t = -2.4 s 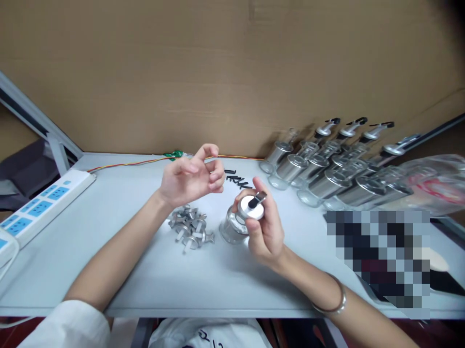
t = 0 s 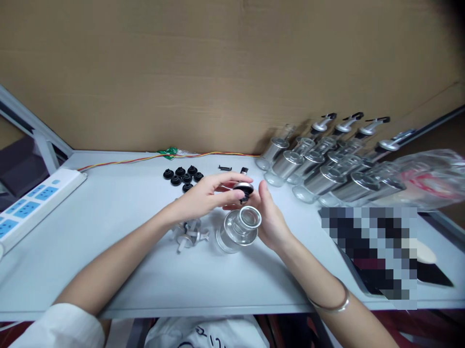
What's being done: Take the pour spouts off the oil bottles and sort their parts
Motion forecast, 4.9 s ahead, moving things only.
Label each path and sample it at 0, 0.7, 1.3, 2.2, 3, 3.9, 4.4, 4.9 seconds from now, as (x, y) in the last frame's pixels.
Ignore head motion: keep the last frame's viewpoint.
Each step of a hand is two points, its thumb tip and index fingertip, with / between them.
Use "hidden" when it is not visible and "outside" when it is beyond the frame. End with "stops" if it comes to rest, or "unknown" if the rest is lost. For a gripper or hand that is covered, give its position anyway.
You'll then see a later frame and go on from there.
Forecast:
glass oil bottle with steel sleeve: (238, 230) (232, 233) (311, 183) (295, 183) stops
silver metal spout body: (243, 187) (217, 159) (215, 171) (209, 178) (211, 194) (211, 203) (212, 214) (209, 209)
black spout lever: (244, 171) (220, 149) (223, 165) (217, 179) (221, 191) (222, 196) (234, 187) (243, 180)
black round spout stopper: (244, 196) (216, 167) (209, 172) (201, 179) (204, 194) (206, 206) (206, 216) (201, 213)
left hand: (246, 194)/(254, 185) (219, 160)/(223, 159) (216, 161)/(215, 167) (212, 182)/(216, 173) (218, 206)/(213, 189) (216, 209)/(213, 203) (215, 219)/(213, 214) (214, 215)/(209, 210)
right hand: (260, 178)/(222, 191) (226, 244)/(216, 219) (326, 166)/(312, 172) (311, 166)/(325, 157) (214, 196)/(230, 206) (215, 201)/(220, 197) (218, 206)/(219, 212) (252, 177)/(248, 181)

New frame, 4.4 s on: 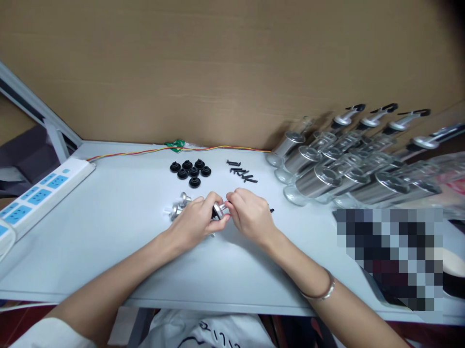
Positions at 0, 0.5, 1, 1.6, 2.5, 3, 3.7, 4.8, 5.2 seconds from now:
silver metal spout body: (219, 210) (217, 204) (220, 208) (217, 206) (216, 203) (216, 203) (217, 193) stops
black spout lever: (244, 183) (253, 176) (251, 186) (248, 182) (245, 178) (245, 177) (245, 177) hidden hidden
small black spout tip: hidden (229, 195) (233, 200) (229, 199) (229, 196) (231, 198) (243, 190) (262, 193) (262, 200)
left hand: (223, 215)/(221, 210) (222, 210)/(217, 205) (225, 215)/(220, 210) (222, 213)/(217, 208) (220, 211)/(215, 201) (224, 206)/(217, 202) (218, 200)/(222, 191) stops
right hand: (227, 201)/(227, 208) (263, 173)/(258, 176) (257, 181)/(253, 182) (252, 188)/(246, 185) (251, 189)/(243, 185) (233, 202)/(227, 203) (244, 190)/(238, 191) (266, 193)/(262, 196) (270, 199)/(261, 201)

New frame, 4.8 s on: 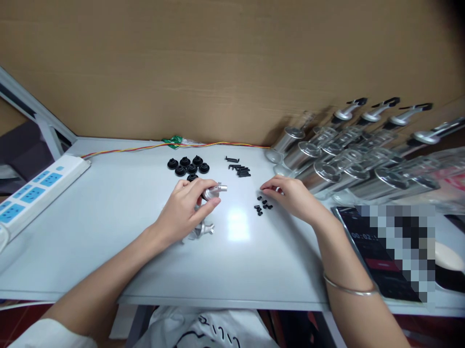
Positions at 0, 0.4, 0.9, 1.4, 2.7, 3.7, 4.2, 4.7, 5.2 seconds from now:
silver metal spout body: (214, 190) (214, 191) (214, 191) (221, 203) (227, 213) (272, 189) (245, 188) (222, 213) (211, 225)
black round spout stopper: hidden hidden hidden (210, 205) (219, 212) (179, 174) (174, 177) stops
left hand: (215, 197)/(217, 190) (217, 199)/(218, 191) (217, 200)/(217, 192) (227, 214)/(220, 199) (222, 211)/(213, 212) (182, 166)/(174, 183) (173, 178)/(175, 175) (181, 172)/(178, 165) (201, 245)/(211, 210)
right hand: (265, 190)/(261, 193) (269, 195)/(259, 198) (268, 195)/(261, 197) (232, 208)/(230, 196) (228, 214)/(239, 226) (270, 196)/(256, 188) (251, 195)/(242, 183) (226, 219)/(222, 216) (217, 234)/(207, 224)

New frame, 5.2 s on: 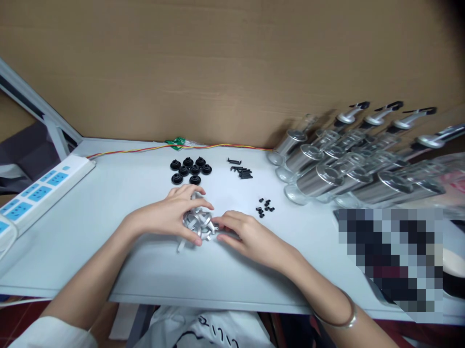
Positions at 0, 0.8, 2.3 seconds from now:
silver pour spout with black lever: (349, 115) (349, 115) outside
pile of silver metal spouts: (198, 223) (193, 224) (191, 237)
left hand: (203, 246)/(213, 211) (199, 237)/(204, 217) (216, 200)/(222, 180)
right hand: (219, 235)/(209, 225) (287, 200)/(280, 190) (413, 146)/outside

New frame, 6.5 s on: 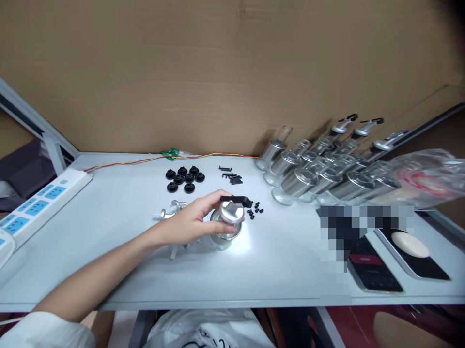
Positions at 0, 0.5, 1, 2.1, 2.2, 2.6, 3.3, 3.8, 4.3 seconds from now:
silver pour spout with black lever: (232, 208) (233, 208) (232, 207) (233, 207) (232, 207) (233, 209) (231, 208) (247, 191) (228, 187)
left hand: (236, 228)/(236, 212) (235, 228)/(236, 212) (231, 220)/(236, 216) (235, 220)/(239, 220) (232, 219)/(239, 218) (231, 224)/(244, 217) (231, 228)/(242, 218) (231, 228)/(237, 229) (225, 185)/(239, 188)

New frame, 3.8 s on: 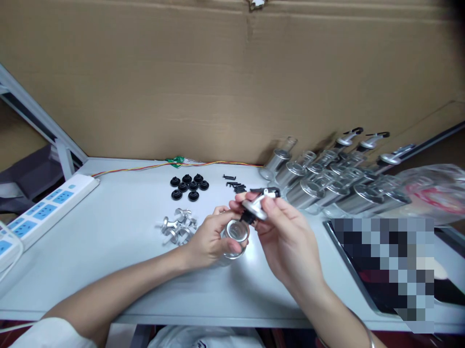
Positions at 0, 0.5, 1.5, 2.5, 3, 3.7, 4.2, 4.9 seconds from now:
glass oil bottle with steel sleeve: (234, 238) (234, 245) hidden (309, 152) (309, 152) (306, 154) (306, 155) (304, 161)
silver pour spout with black lever: (256, 205) (235, 199) (216, 185) (220, 188) (221, 188) (221, 188) (219, 189) (218, 216)
left hand: (240, 244)/(243, 242) (233, 197)/(246, 200) (211, 177)/(220, 195) (221, 184)/(217, 192) (221, 185)/(218, 193) (225, 191)/(220, 190) (223, 191)/(219, 192) (226, 219)/(212, 219)
right hand: (259, 200)/(243, 203) (237, 198)/(225, 197) unknown

